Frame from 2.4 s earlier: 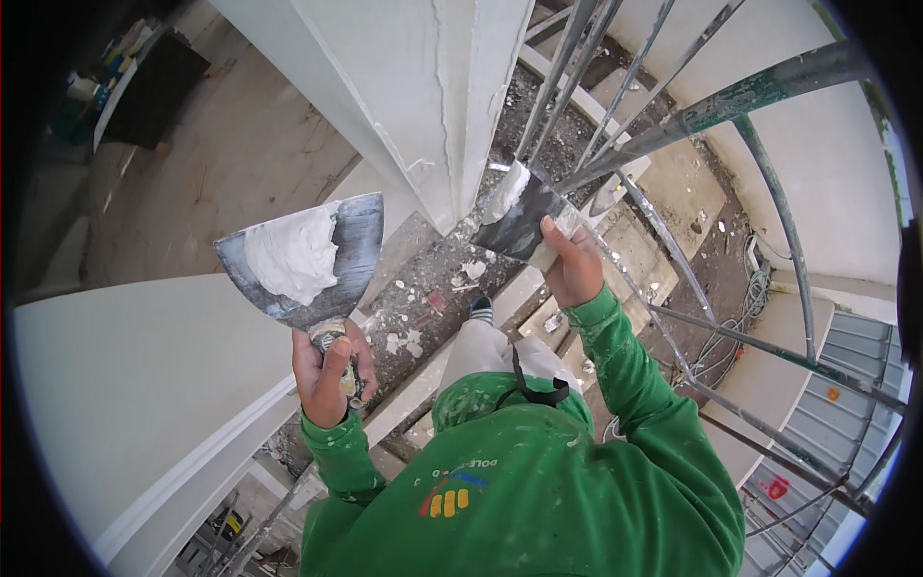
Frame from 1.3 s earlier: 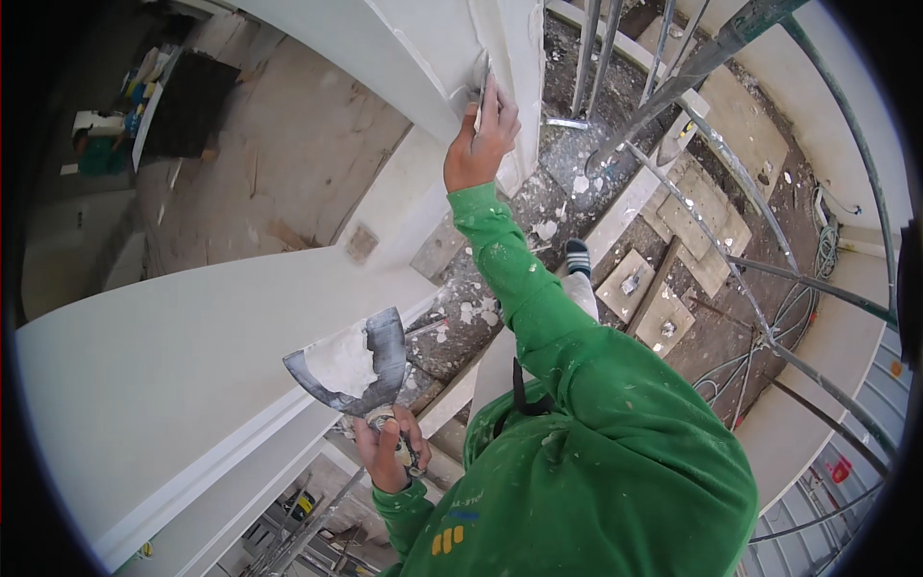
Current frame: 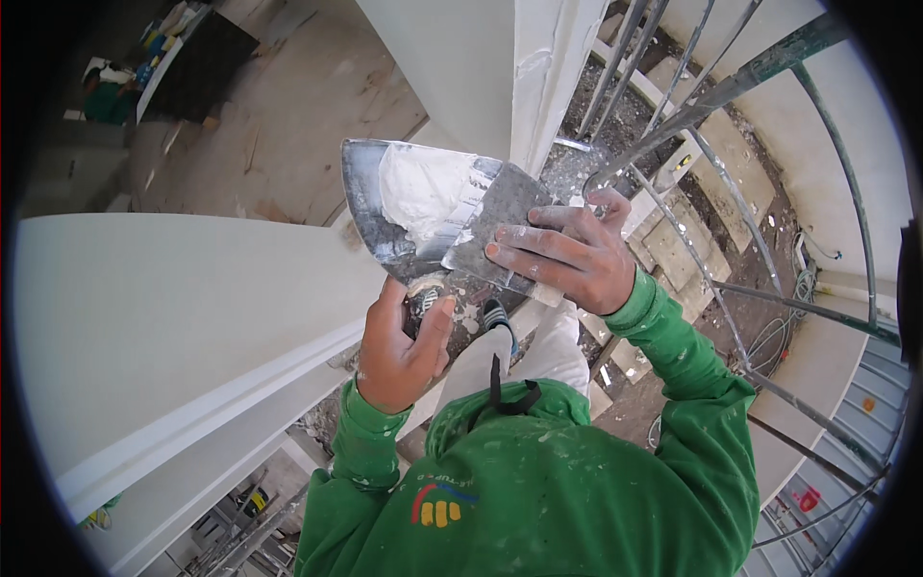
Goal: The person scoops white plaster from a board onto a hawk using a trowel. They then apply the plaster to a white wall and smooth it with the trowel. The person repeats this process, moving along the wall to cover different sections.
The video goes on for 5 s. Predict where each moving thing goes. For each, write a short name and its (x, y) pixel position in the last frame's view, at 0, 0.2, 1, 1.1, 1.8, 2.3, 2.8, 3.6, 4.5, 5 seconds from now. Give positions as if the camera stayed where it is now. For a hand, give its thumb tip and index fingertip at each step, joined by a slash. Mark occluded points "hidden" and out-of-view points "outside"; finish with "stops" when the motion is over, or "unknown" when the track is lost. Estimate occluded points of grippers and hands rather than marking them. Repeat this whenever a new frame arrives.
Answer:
wide putty knife with handle: (414, 213) (298, 239) (346, 296) (351, 292) (420, 234) (334, 277) (339, 292) (516, 325) (526, 291) (477, 290)
rectangular metal scraper: (505, 231) (531, 162) (535, 114) (516, 105) (487, 237) (549, 139) (527, 142) (567, 323) (715, 283) (557, 153)
left hand: (445, 302)/(438, 277) (359, 318)/(343, 297) (383, 356)/(369, 337) (390, 354)/(375, 333) (442, 310)/(439, 287) (374, 334)/(362, 317) (378, 348)/(366, 332) (454, 373)/(492, 341) (485, 348)/(522, 328) (475, 363)/(474, 307)
right hand: (538, 266)/(500, 249) (549, 189)/(540, 159) (513, 138)/(535, 115) (497, 131)/(523, 108) (513, 275)/(482, 262) (550, 149)/(550, 135) (516, 164)/(529, 144) (568, 341)/(558, 296) (704, 338)/(692, 288) (568, 151)/(563, 153)

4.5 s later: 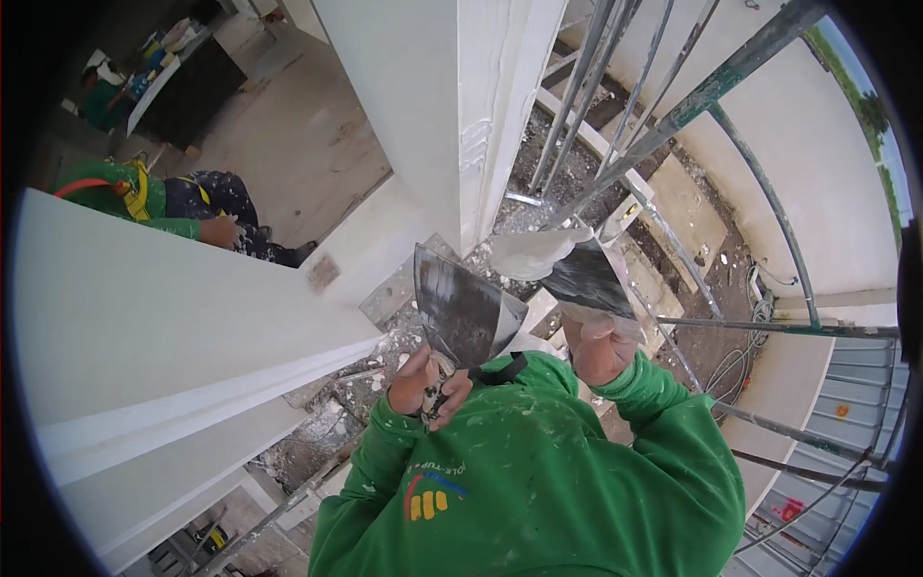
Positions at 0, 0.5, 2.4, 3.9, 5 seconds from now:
wide putty knife with handle: (461, 310) (424, 309) (397, 344) (415, 338) (279, 426)
rectangular metal scraper: (588, 281) (503, 205) (487, 190) (479, 154) (470, 237)
left hand: (428, 353)/(459, 341) (419, 364)/(421, 323) (412, 387)/(405, 362) (430, 384)/(423, 354) (308, 435)/(319, 434)
right hand: (586, 323)/(569, 285) (512, 203)/(508, 205) (493, 189)/(490, 185) (490, 144)/(487, 143) (489, 223)/(477, 219)

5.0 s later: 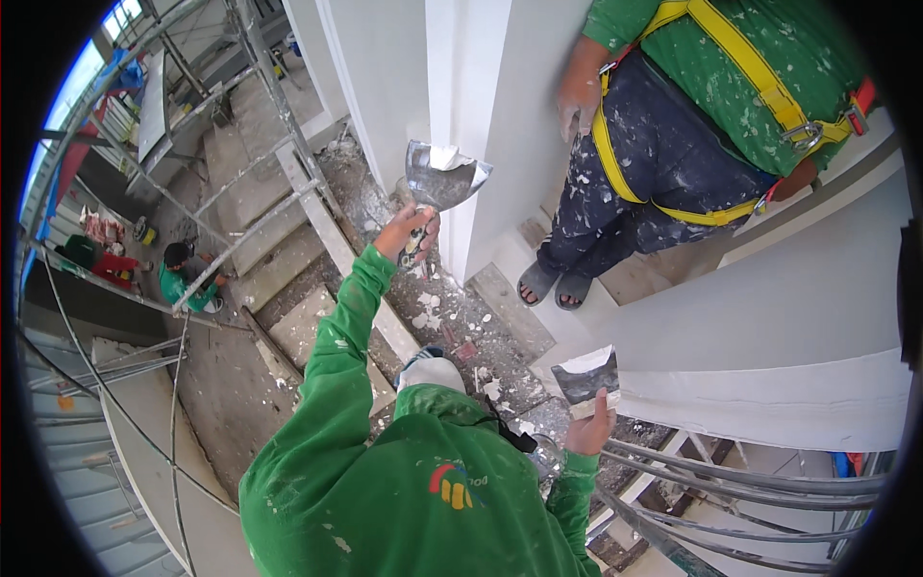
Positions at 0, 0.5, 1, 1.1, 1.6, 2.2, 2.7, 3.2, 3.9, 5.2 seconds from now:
wide putty knife with handle: (443, 177) (593, 427) (614, 449) (596, 444) (612, 453) (629, 461) (595, 517) (546, 413) (504, 378) (609, 389)
rectangular metal scraper: (588, 381) (604, 415) (623, 461) (627, 472) (698, 500) (644, 483) (612, 471) (616, 410) (655, 388) (660, 445)
left hand: (430, 205)/(428, 216) (541, 456)/(561, 451) (565, 425)/(617, 439) (552, 419)/(601, 430) (566, 466)/(582, 477) (581, 493)/(587, 490) (557, 528)/(565, 523) (514, 432)/(522, 425) (470, 398)/(483, 391) (564, 434)/(576, 414)
right hand: (602, 398)/(603, 387) (593, 441)/(603, 410) (630, 453)/(626, 425) (604, 476)/(639, 451) (673, 506)/(691, 470) (643, 471)/(649, 446) (611, 477)/(590, 465) (614, 423)/(615, 415) (655, 398)/(656, 393) (667, 461)/(669, 453)

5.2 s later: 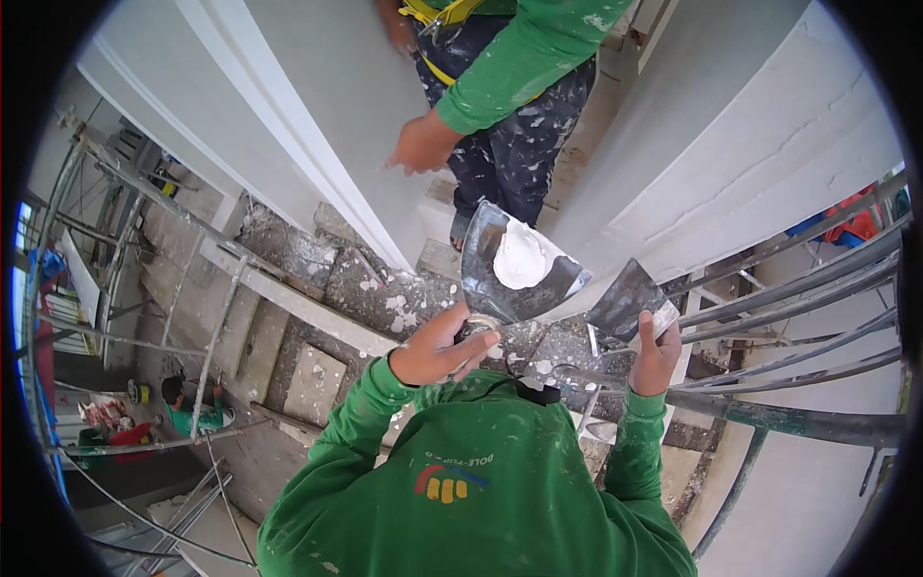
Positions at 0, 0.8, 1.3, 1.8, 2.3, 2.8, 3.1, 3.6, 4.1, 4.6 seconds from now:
wide putty knife with handle: (516, 270) (557, 337) (574, 349) (545, 354) (502, 270) (497, 231) (426, 231) (474, 280) (423, 259) (415, 261)
rectangular metal scraper: (632, 304) (701, 340) (643, 327) (576, 338) (610, 332) (558, 313) (573, 325) (553, 310) (574, 288) (548, 282)
left hand: (493, 336)/(502, 312) (523, 383)/(513, 360) (525, 394)/(513, 390) (493, 382)/(513, 375) (477, 322)/(484, 305) (473, 294)/(477, 281) (420, 289)/(418, 274) (456, 328)/(457, 311) (400, 296)/(404, 281) (388, 292)/(392, 282)
right hand: (648, 316)/(647, 308) (719, 351)/(725, 325) (604, 320)/(581, 316) (558, 328)/(530, 327) (604, 348)/(613, 328) (576, 346)/(561, 315) (579, 335)/(577, 327) (545, 319)/(541, 319) (560, 287)/(581, 292) (539, 282)/(559, 285)

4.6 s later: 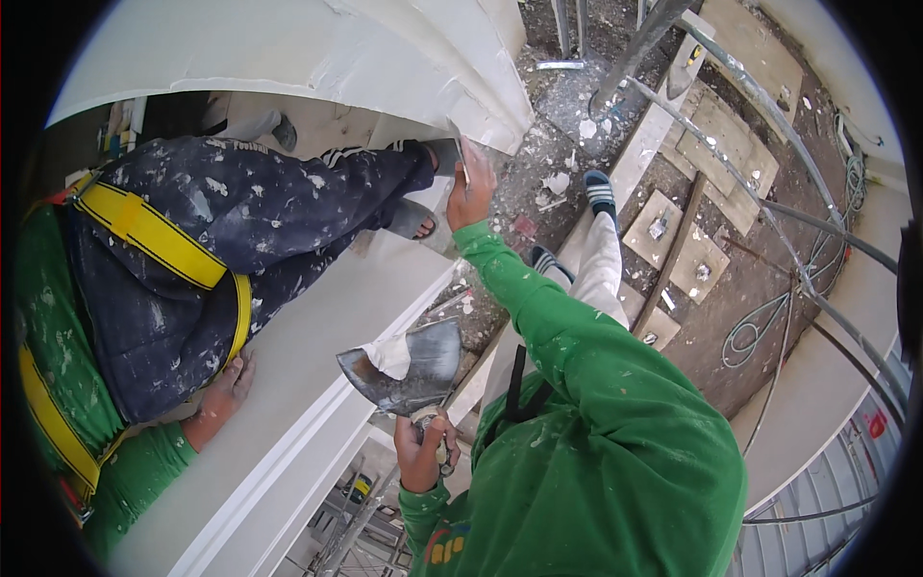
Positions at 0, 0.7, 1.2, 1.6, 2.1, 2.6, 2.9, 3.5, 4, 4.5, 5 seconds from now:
wide putty knife with handle: (405, 371) (398, 372) (401, 376) (410, 401) (381, 438) (415, 427) (393, 434) (389, 471) (318, 479) (380, 465) (381, 540)
rectangular metal scraper: (460, 151) (453, 121) (429, 129) (453, 239) (506, 160) (457, 113) (394, 96) (317, 327) (357, 475) outside (348, 501)
left hand: (439, 418)/(430, 399) (431, 420)/(420, 396) (435, 423)/(424, 402) (420, 448)/(425, 411) (390, 499)/(397, 439) (435, 483)/(426, 435) (417, 485)/(408, 444) (401, 516)/(401, 472) (362, 517)/(353, 490) (400, 490)/(381, 471) (398, 557)/(402, 544)
right hand: (460, 165)/(465, 136) (451, 146)/(463, 112) (428, 155)/(437, 120) (463, 270)/(452, 228) (520, 163)/(517, 157) (460, 109)/(461, 101) (401, 69)/(403, 62) (382, 386)/(356, 325) (412, 486)/(352, 486) outside (348, 514)/(350, 481)

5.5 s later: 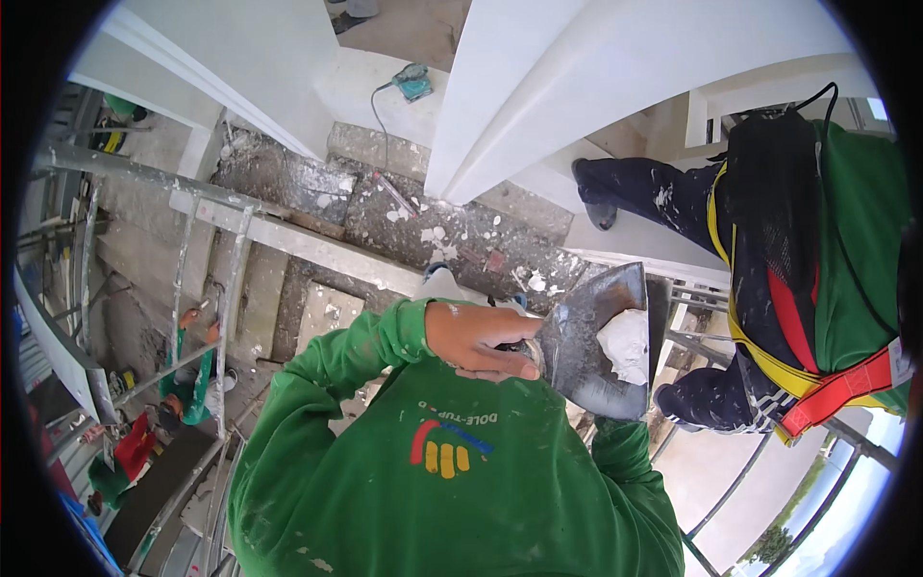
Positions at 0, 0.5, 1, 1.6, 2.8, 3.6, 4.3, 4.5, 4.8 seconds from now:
wide putty knife with handle: (594, 343) (547, 270) (545, 265) (507, 183) (494, 306) (516, 307) (492, 241) (521, 242) (558, 291)
rectangular metal scraper: (658, 317) (663, 287) (673, 297) (572, 249) hidden hidden (556, 264) (576, 286) (625, 337)
left hand: (529, 372)/(534, 362) (500, 307)/(521, 307) (477, 303)/(513, 291) (487, 276)/(488, 234) (456, 355)/(458, 345) (473, 351)/(473, 346) (473, 302)/(479, 275) (490, 270)/(513, 246) (529, 269)/(573, 276)
right hand: (608, 333)/(592, 320) (673, 321)/(664, 304) (674, 339)/(650, 286) (564, 283)/(557, 266) (545, 210)/(530, 201) (556, 241)/(551, 222) (574, 270)/(564, 265) (596, 289)/(587, 283) (638, 333)/(631, 317)

